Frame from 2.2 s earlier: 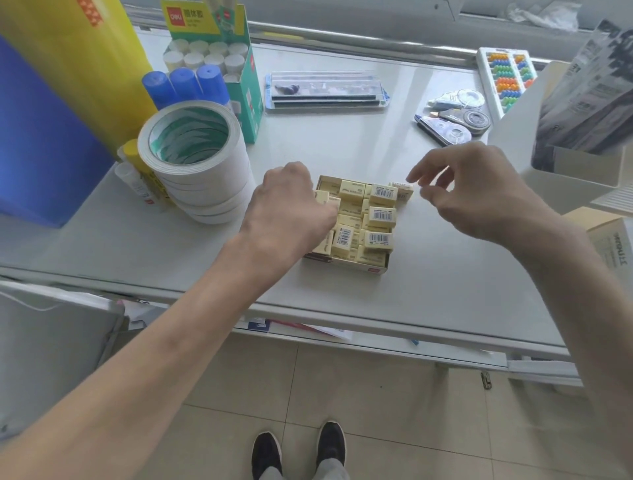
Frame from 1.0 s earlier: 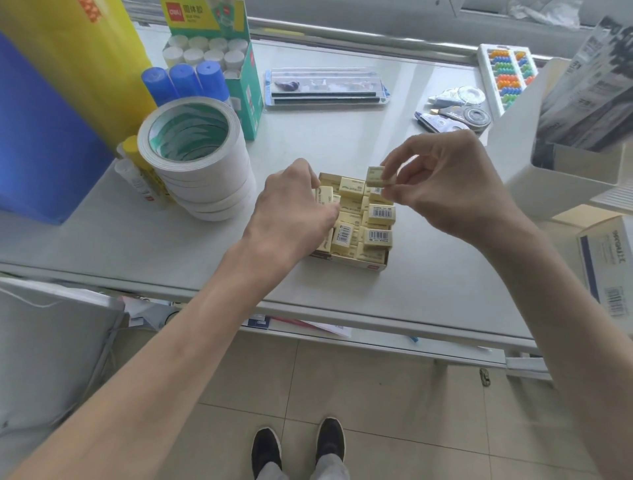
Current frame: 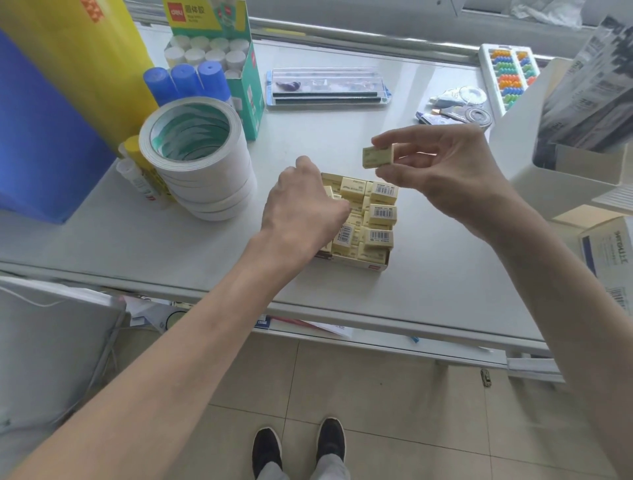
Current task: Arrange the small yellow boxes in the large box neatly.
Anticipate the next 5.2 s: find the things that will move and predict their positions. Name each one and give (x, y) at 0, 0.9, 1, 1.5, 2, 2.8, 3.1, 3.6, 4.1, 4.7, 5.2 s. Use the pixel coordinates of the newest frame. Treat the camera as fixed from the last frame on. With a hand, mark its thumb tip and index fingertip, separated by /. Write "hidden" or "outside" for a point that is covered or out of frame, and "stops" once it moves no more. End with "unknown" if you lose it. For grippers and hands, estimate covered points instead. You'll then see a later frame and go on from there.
small yellow box: (378, 156) (355, 180) (351, 184) (351, 192) (349, 196) (347, 202) (349, 200) (349, 197) (354, 201) stops
small yellow box: (385, 192) (385, 192) (385, 192) (385, 192) hidden hidden hidden hidden hidden (388, 193) (385, 170)
small yellow box: (328, 191) hidden hidden hidden hidden hidden hidden hidden (320, 204) (320, 209) (316, 207)
left hand: (338, 195)/(316, 173) (335, 197)/(322, 186) (335, 195)/(320, 185) (336, 196)/(321, 185) (340, 196)/(321, 188) (352, 194)/(322, 182) (366, 191)/(342, 181) (352, 190)/(340, 182) (333, 204)/(330, 181) (332, 215)/(330, 179) (322, 210)/(324, 186)
right hand: (380, 173)/(376, 140) (355, 185)/(352, 166) (357, 184)/(349, 173) (352, 190)/(346, 183) (347, 201)/(345, 189) (352, 205)/(346, 200) (353, 203)/(348, 197) (350, 203)/(350, 195) (370, 177)/(360, 181) (389, 185)/(394, 176) (389, 155)/(373, 147)

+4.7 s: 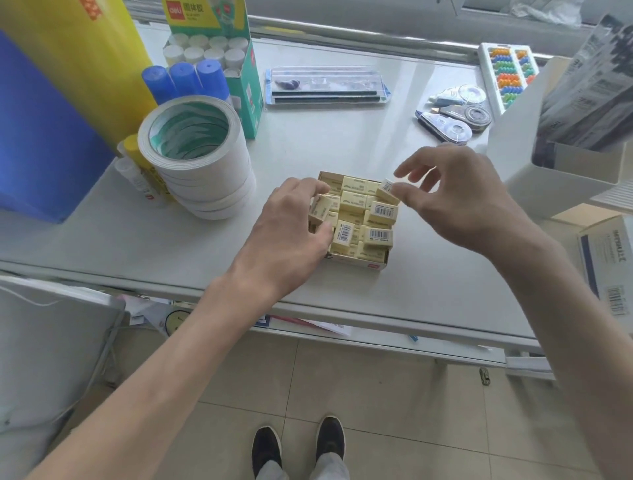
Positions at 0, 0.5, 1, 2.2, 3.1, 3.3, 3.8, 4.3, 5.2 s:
small yellow box: (388, 192) (385, 169) (380, 176) (351, 200) (349, 208) (360, 189) (370, 181) (356, 195) (351, 206)
small yellow box: (319, 208) (316, 207) (322, 185) (324, 180) stops
left hand: (331, 214)/(329, 179) (321, 209)/(323, 185) (304, 170)/(321, 185) (318, 190)/(321, 190) (356, 230)/(335, 213) (345, 215)/(326, 194) (337, 208)/(328, 185) (333, 211)/(330, 197) (332, 217)/(329, 204)
right hand: (389, 184)/(394, 175) (389, 154)/(372, 147) (378, 173)/(377, 158) (357, 199)/(350, 191) (356, 208)/(349, 197) (368, 185)/(358, 174) (370, 161)/(350, 167) (349, 191)/(347, 185) (343, 202)/(354, 203)

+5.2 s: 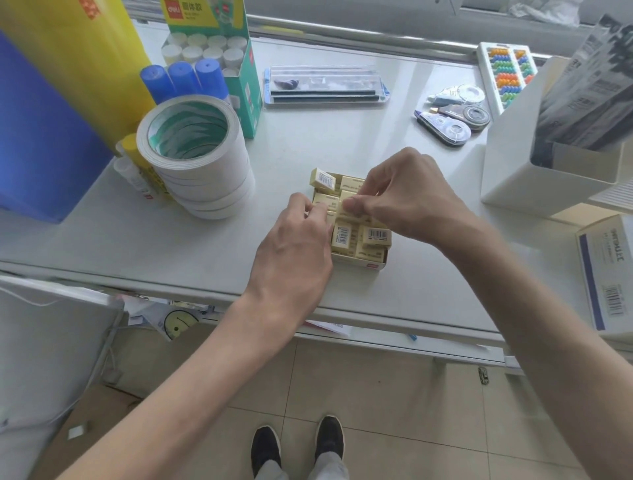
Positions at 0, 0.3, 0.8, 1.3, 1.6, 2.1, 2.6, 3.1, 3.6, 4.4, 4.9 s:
small yellow box: (381, 214) (381, 214) (381, 214) (381, 214) (384, 201) (382, 191) (380, 188) stops
small yellow box: (377, 236) (377, 236) (377, 236) (377, 236) (376, 213) (374, 202) (372, 203) (369, 199) (354, 216) (347, 225) (347, 227)
small yellow box: (341, 237) (341, 237) (341, 237) (342, 235) (343, 234) (349, 235) (326, 216) (324, 215) stops
left hand: (332, 217)/(329, 203) (331, 215)/(328, 202) (332, 211)/(327, 199) (349, 237)/(346, 208) (356, 238)/(351, 214) (349, 237)/(346, 210) (329, 217)/(327, 195) (337, 223)/(334, 180) (333, 227)/(334, 194) (323, 222)/(330, 197) (322, 222)/(329, 197)
right hand: (343, 201)/(354, 203) (341, 206)/(358, 207) (366, 175)/(365, 184) (379, 251)/(376, 206) (373, 223)/(372, 202) (370, 209)/(368, 186) (369, 212)/(370, 198) (377, 196)/(376, 195) (372, 204)/(370, 225) (345, 230)/(343, 218) (350, 232)/(350, 225)

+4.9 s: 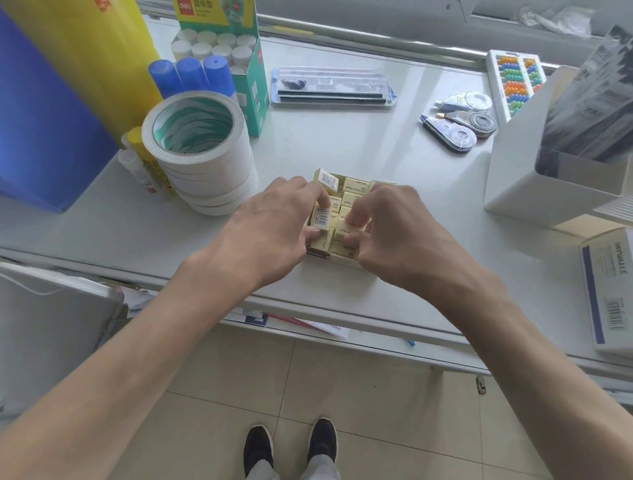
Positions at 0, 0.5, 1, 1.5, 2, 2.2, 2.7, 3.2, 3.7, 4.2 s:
small yellow box: (383, 184) (383, 184) (380, 183) (376, 181) (375, 219) (375, 220) (374, 225) (375, 226) (350, 238) (341, 245)
left hand: (322, 222)/(331, 198) (321, 223)/(330, 197) (321, 223)/(329, 197) (322, 223)/(328, 198) (320, 223)/(331, 192) (345, 223)/(352, 184) (364, 207)/(368, 192) (367, 223)/(372, 203) (343, 234)/(347, 220) (335, 236)/(342, 232)
right hand: (350, 233)/(351, 227) (342, 236)/(343, 230) (368, 203)/(364, 196) (377, 180)/(375, 183) (377, 205)/(377, 210) (372, 231)/(382, 213) (374, 242)/(381, 235) (384, 230)/(389, 218) (359, 248)/(362, 234) (349, 258)/(351, 244)

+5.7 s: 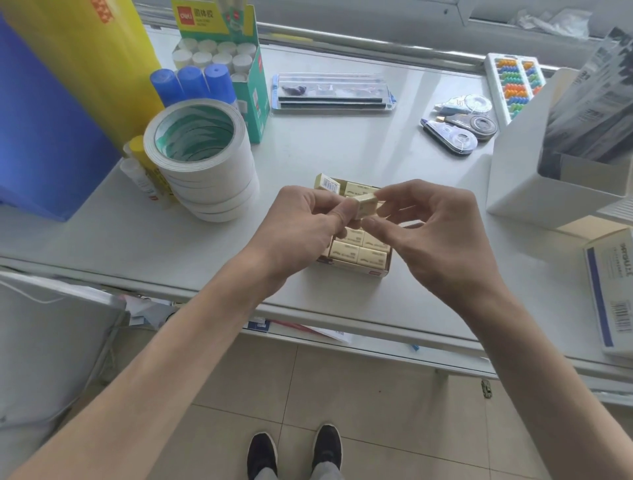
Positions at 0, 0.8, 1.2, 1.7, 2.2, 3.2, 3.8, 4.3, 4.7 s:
small yellow box: (363, 205) (377, 225) (376, 226) stops
small yellow box: (327, 184) (327, 184) (332, 177) (331, 178) (351, 163) (339, 179) (333, 187) (335, 184) (328, 183)
left hand: (353, 200)/(367, 215) (314, 185)/(330, 160) (323, 165)/(323, 175) (326, 162)/(324, 173) (342, 168)/(349, 178) (325, 194)/(318, 195) (320, 193)/(321, 192) (317, 195)/(318, 201) (317, 195)/(318, 200)
right hand: (364, 220)/(374, 199) (384, 231)/(388, 218) (385, 231)/(385, 218) (386, 215)/(387, 209) (369, 166)/(357, 159) (348, 185)/(334, 188) (332, 185)/(339, 175) (345, 183)/(348, 178) (336, 184)/(338, 185)

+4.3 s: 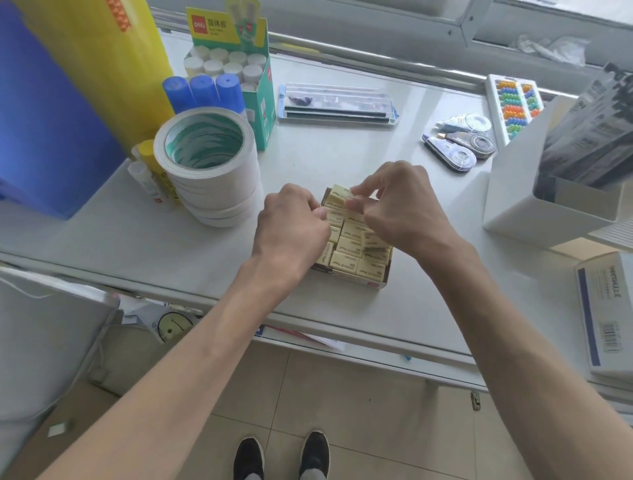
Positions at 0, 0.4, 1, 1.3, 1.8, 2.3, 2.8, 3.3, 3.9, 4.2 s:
left hand: (321, 205)/(321, 211) (321, 205)/(321, 210) (320, 206)/(323, 212) (310, 217)/(320, 221) (320, 222)/(321, 218) (318, 215)/(322, 220) (317, 223)/(319, 220) (335, 202)/(326, 214) (311, 215)/(319, 213) (320, 225)/(322, 217)
right hand: (348, 195)/(351, 190) (339, 195)/(341, 196) (342, 192)/(346, 195) (339, 209)/(339, 209) (336, 211)/(340, 206) (342, 208)/(341, 210) (327, 231)/(337, 225) (328, 231)/(339, 227) (332, 232)/(334, 226) (326, 228)/(334, 216)

